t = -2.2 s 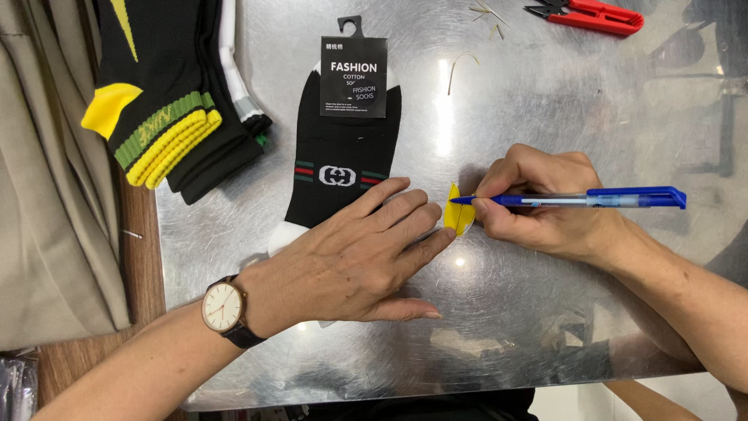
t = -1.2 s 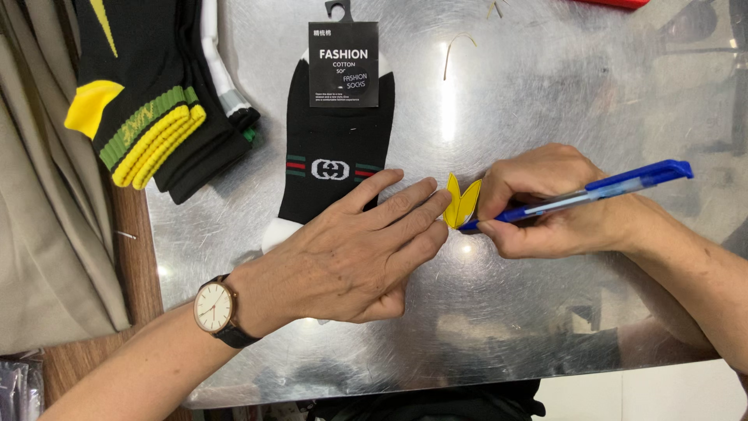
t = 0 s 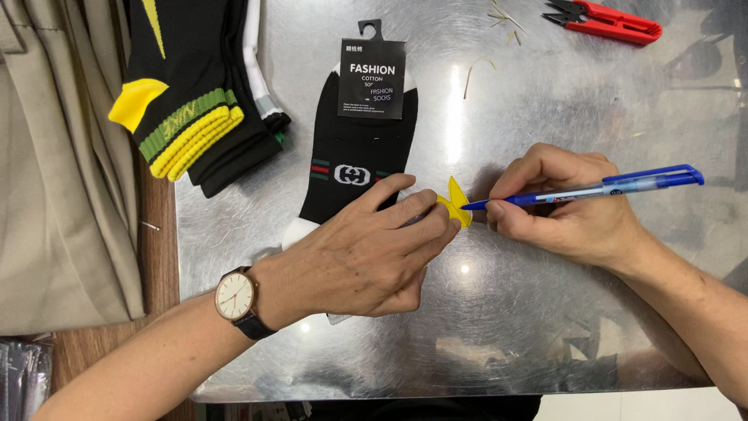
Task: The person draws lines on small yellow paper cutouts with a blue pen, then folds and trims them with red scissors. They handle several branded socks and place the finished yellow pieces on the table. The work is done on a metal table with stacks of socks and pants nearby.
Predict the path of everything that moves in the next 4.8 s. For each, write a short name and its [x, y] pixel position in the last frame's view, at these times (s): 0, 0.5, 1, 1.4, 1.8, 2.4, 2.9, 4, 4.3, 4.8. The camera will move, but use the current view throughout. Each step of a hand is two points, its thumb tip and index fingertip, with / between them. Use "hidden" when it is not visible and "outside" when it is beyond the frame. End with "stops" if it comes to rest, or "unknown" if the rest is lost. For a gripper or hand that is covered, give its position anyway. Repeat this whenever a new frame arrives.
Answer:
left hand: [418, 267]/[450, 229] [421, 271]/[441, 234] [423, 276]/[447, 232] [421, 275]/[432, 242] [423, 278]/[431, 244] [420, 275]/[452, 224] [419, 274]/[453, 225] [419, 275]/[446, 231] [415, 275]/[449, 227] [415, 273]/[443, 233]
right hand: [495, 213]/[500, 204] [491, 207]/[499, 198] [495, 193]/[506, 189] [496, 193]/[508, 188] [495, 193]/[508, 190] [493, 196]/[504, 191] [490, 203]/[502, 195] [491, 217]/[505, 209] [496, 204]/[506, 197] [494, 216]/[506, 209]

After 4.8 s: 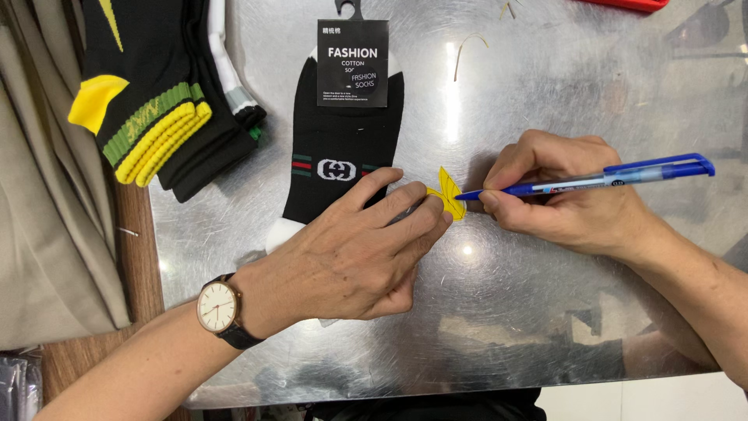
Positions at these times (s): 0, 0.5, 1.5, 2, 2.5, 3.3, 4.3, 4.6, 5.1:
blue ballpoint pen: [583, 182] [589, 182] [589, 182] [599, 181] [586, 189] [585, 183] [581, 190] [578, 185] [590, 199]
yellow leaf-shaped paper cutout: [449, 196] [447, 195] [448, 196] [458, 213] stops
left hand: [408, 267]/[436, 225] [409, 265]/[443, 217] [412, 269]/[444, 217] [420, 288]/[445, 238] [425, 290]/[442, 241] [427, 293]/[441, 244] [427, 292]/[441, 242] stops
right hand: [490, 204]/[502, 196] [492, 210]/[509, 204] [490, 206]/[507, 200] [499, 206]/[516, 199] [490, 221]/[507, 212] [490, 207]/[505, 198] [488, 219]/[501, 211] [485, 207]/[501, 199] [494, 231]/[506, 224]

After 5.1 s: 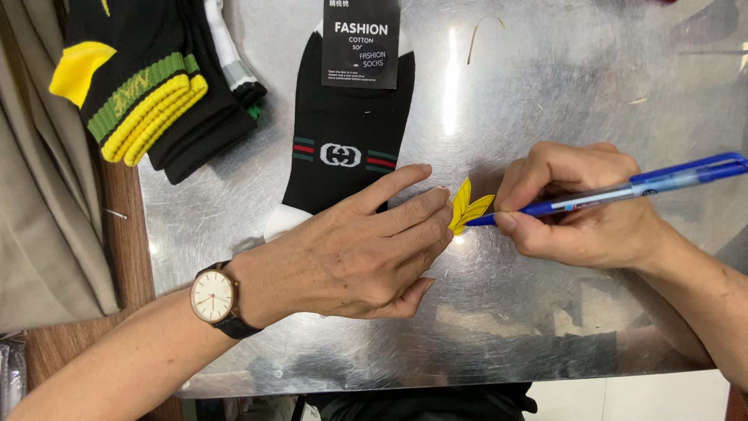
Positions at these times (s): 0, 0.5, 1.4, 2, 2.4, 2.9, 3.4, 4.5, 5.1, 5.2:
blue ballpoint pen: [607, 195] [592, 196] [592, 207] [591, 205] [605, 192] [589, 211] [591, 208] [584, 213] stops
yellow leaf-shaped paper cutout: [467, 208] [466, 208] [463, 208] [463, 209] [443, 203] [447, 206] [445, 206] [449, 214] stops
left hand: [430, 284]/[444, 231] [433, 282]/[442, 228] [430, 277]/[441, 229] [433, 275]/[439, 232] [429, 286]/[440, 235] [431, 277]/[424, 243] stops
right hand: [503, 225]/[515, 218] [492, 221]/[507, 214] [491, 230]/[508, 226] [491, 234]/[507, 227] [503, 214]/[513, 207] [488, 232]/[501, 222] [489, 224]/[500, 217] [486, 226]/[499, 218] stops

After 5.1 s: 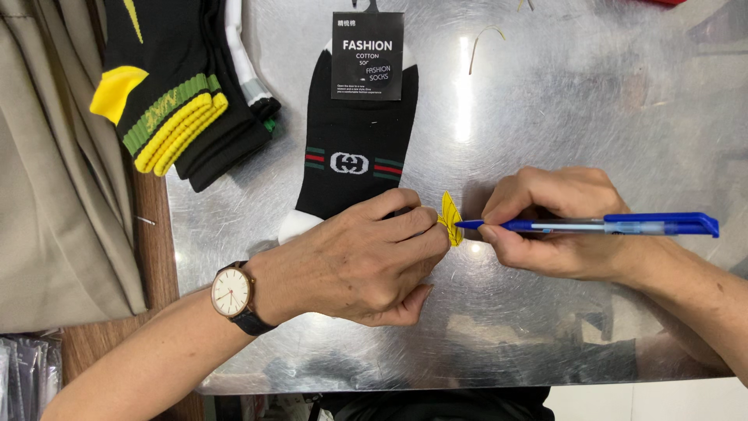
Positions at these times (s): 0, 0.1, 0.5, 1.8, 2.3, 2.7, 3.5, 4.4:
yellow leaf-shaped paper cutout: [450, 220] [450, 220] [450, 221] [452, 226] [459, 235] stops
left hand: [429, 287]/[429, 252] [431, 288]/[429, 252] [429, 286]/[425, 253] [430, 288]/[425, 259] [424, 299]/[431, 259] [421, 303]/[413, 270] [414, 297]/[433, 261] [415, 300]/[405, 274]
right hand: [485, 238]/[500, 227] [486, 233]/[498, 223] [488, 250]/[503, 241] [485, 225]/[500, 214] [491, 242]/[506, 237] [482, 245]/[497, 238] [485, 240]/[499, 233] [485, 251]/[499, 244]

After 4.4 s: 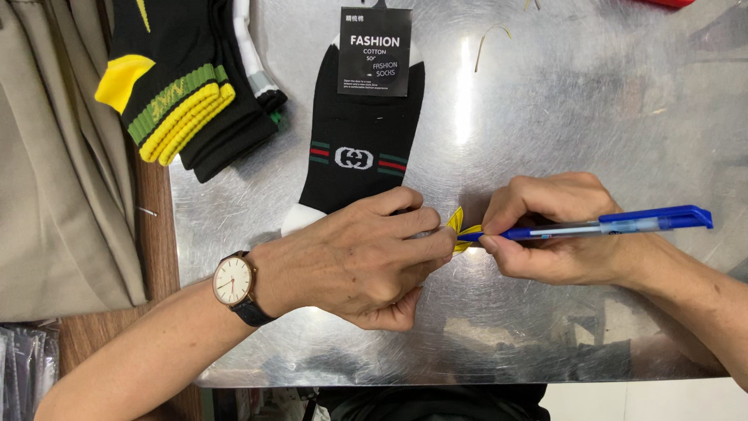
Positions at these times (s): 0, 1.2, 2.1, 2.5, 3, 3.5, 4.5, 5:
blue ballpoint pen: [586, 228] [593, 229] [576, 223] [570, 247] [581, 177] [570, 191] [565, 189] [575, 196]
yellow leaf-shaped paper cutout: [462, 232] [464, 229] [459, 229] [464, 252] [452, 197] [452, 189] [446, 193] [444, 193]
left hand: [418, 295]/[407, 270] [422, 286]/[423, 252] [418, 284]/[421, 259] [422, 305]/[426, 280] [416, 275]/[440, 230] [410, 268]/[426, 222] [402, 266]/[424, 216] [405, 270]/[423, 223]
right hand: [488, 248]/[502, 241] [488, 241]/[501, 231] [482, 244]/[495, 235] [478, 257]/[488, 248] [487, 211]/[493, 202] [478, 214]/[491, 208] [474, 191]/[488, 181] [477, 203]/[490, 193]

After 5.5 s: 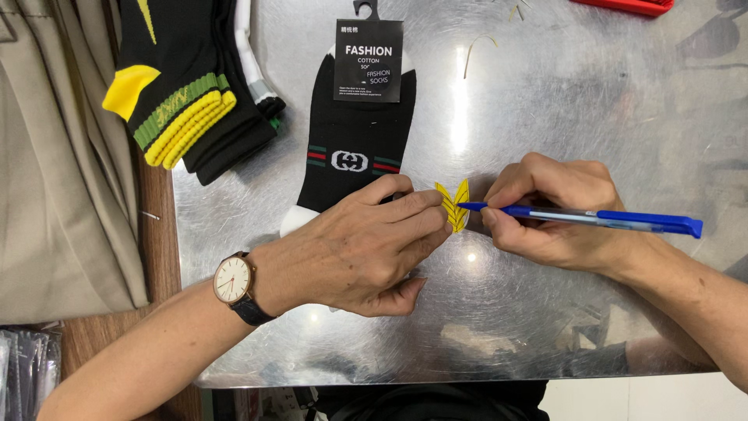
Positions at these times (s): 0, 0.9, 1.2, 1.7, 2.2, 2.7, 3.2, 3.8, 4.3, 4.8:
blue ballpoint pen: [580, 216] [586, 208] [594, 202] [594, 209] [598, 213] [587, 235] [582, 214] [589, 200] stops
right hand: [486, 218]/[502, 207] [490, 196]/[511, 187] [497, 192]/[515, 184] [496, 204]/[514, 198] [496, 216]/[517, 216] [492, 242]/[506, 237] [487, 215]/[504, 210] [492, 205]/[510, 200] [492, 197]/[507, 192] [489, 196]/[507, 187]

